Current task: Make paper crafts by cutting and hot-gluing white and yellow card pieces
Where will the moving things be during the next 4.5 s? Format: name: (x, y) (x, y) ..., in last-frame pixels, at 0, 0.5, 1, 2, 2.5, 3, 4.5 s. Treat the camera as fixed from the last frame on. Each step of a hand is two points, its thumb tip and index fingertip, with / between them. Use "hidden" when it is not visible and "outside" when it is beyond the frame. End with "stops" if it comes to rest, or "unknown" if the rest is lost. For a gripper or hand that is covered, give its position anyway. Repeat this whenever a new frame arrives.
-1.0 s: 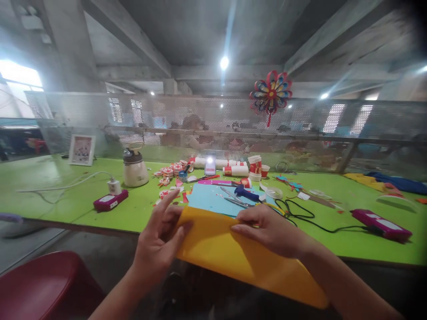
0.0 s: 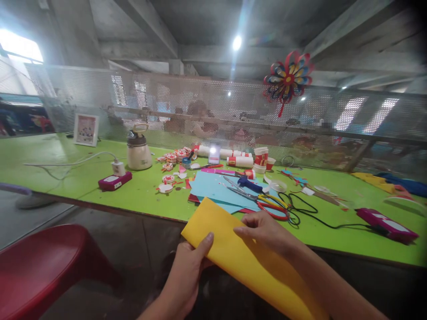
yellow card sheet: (246, 262) (238, 254) (232, 254) (236, 256) (242, 270) (242, 245) (230, 209)
left hand: (216, 233)/(218, 228) (217, 241)/(222, 241) (226, 254)/(230, 242) (229, 259)/(237, 259) (234, 277)/(242, 277) unknown
right hand: (236, 229)/(250, 236) (234, 232)/(252, 236) (226, 231)/(240, 233) (224, 228)/(239, 232) (229, 242)/(242, 244) (229, 228)/(242, 227) (226, 213)/(222, 215)

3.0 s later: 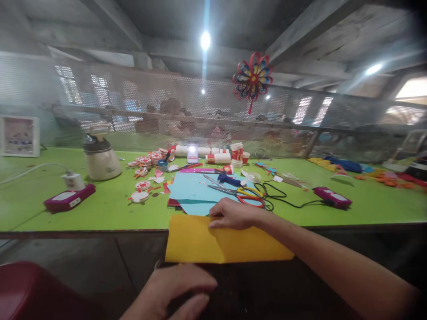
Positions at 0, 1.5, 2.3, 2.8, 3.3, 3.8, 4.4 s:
yellow card sheet: (225, 242) (212, 208) (210, 210) (209, 210) (206, 212) stops
right hand: (212, 228)/(224, 224) (208, 212)/(204, 215) (213, 249)/(212, 221) (252, 203)/(252, 199) (251, 208)/(248, 200) (253, 211)/(248, 204) (255, 213)/(248, 210)

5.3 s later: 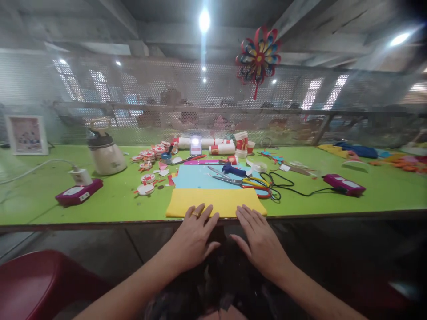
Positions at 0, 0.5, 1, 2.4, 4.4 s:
yellow card sheet: (216, 202) (215, 203) (214, 205) (200, 199) (202, 200)
left hand: (218, 241)/(220, 216) (181, 241)/(185, 217) (166, 238)/(171, 216) (211, 200)/(209, 190) (211, 200)/(207, 189)
right hand: (233, 234)/(234, 212) (251, 226)/(249, 213) (259, 224)/(256, 213) (250, 217)/(245, 209) unknown

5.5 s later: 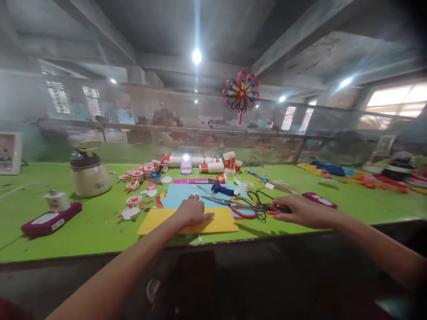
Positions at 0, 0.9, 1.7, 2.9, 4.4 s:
red and black utility knife: (270, 208) (273, 223) (268, 227) (267, 233) (266, 232)
right hand: (276, 213)/(273, 211) (277, 231)/(275, 229) (275, 233)/(273, 233) (273, 242)/(266, 234) (267, 237)/(262, 230)

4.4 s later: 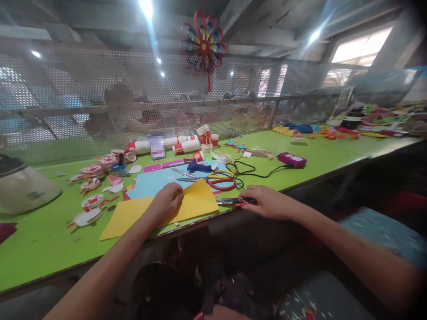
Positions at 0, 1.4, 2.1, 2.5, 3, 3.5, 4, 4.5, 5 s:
yellow card sheet: (165, 209) (166, 210) (164, 211) (166, 209) (167, 210) (168, 211) (176, 217) stops
red and black utility knife: (240, 202) (243, 209) (229, 209) (231, 213) (218, 216) (214, 215) (227, 219) (217, 220) (200, 229)
left hand: (181, 193)/(183, 194) (198, 202)/(202, 196) (198, 201)/(201, 196) (198, 201)/(201, 196) (196, 199)/(201, 195) (199, 198)/(203, 195) (185, 208)/(190, 210) (182, 213)/(191, 209) (182, 214)/(191, 209)
right hand: (244, 205)/(240, 199) (245, 216)/(241, 209) (235, 215)/(237, 211) (233, 218)/(234, 213) (220, 221)/(224, 217) (216, 220)/(221, 216) (231, 224)/(231, 220) (221, 227)/(225, 222) (204, 236)/(210, 229)

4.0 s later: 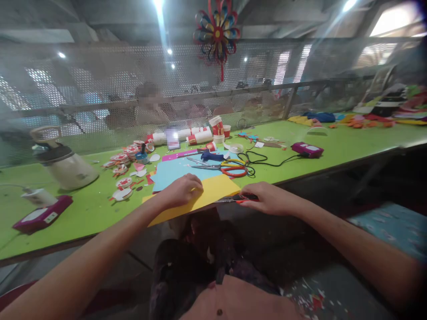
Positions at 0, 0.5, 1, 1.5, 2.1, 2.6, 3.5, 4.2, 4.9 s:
red and black utility knife: (239, 199) (230, 200) (215, 206) (199, 212) (192, 217) (184, 217) (174, 224) (209, 226) (233, 146)
left hand: (201, 190)/(205, 192) (199, 193)/(206, 190) (199, 193)/(206, 191) (199, 193)/(206, 191) (176, 200)/(184, 195) (159, 209)/(172, 201) (157, 210)/(172, 202) (166, 201)/(171, 198) (181, 196)/(175, 191)
right hand: (243, 203)/(243, 201) (233, 205)/(237, 202) (218, 211)/(223, 207) (201, 218)/(208, 213) (194, 221)/(202, 217) (187, 222)/(195, 217) (174, 230)/(183, 223) (217, 231)/(216, 224) (236, 150)/(236, 147)

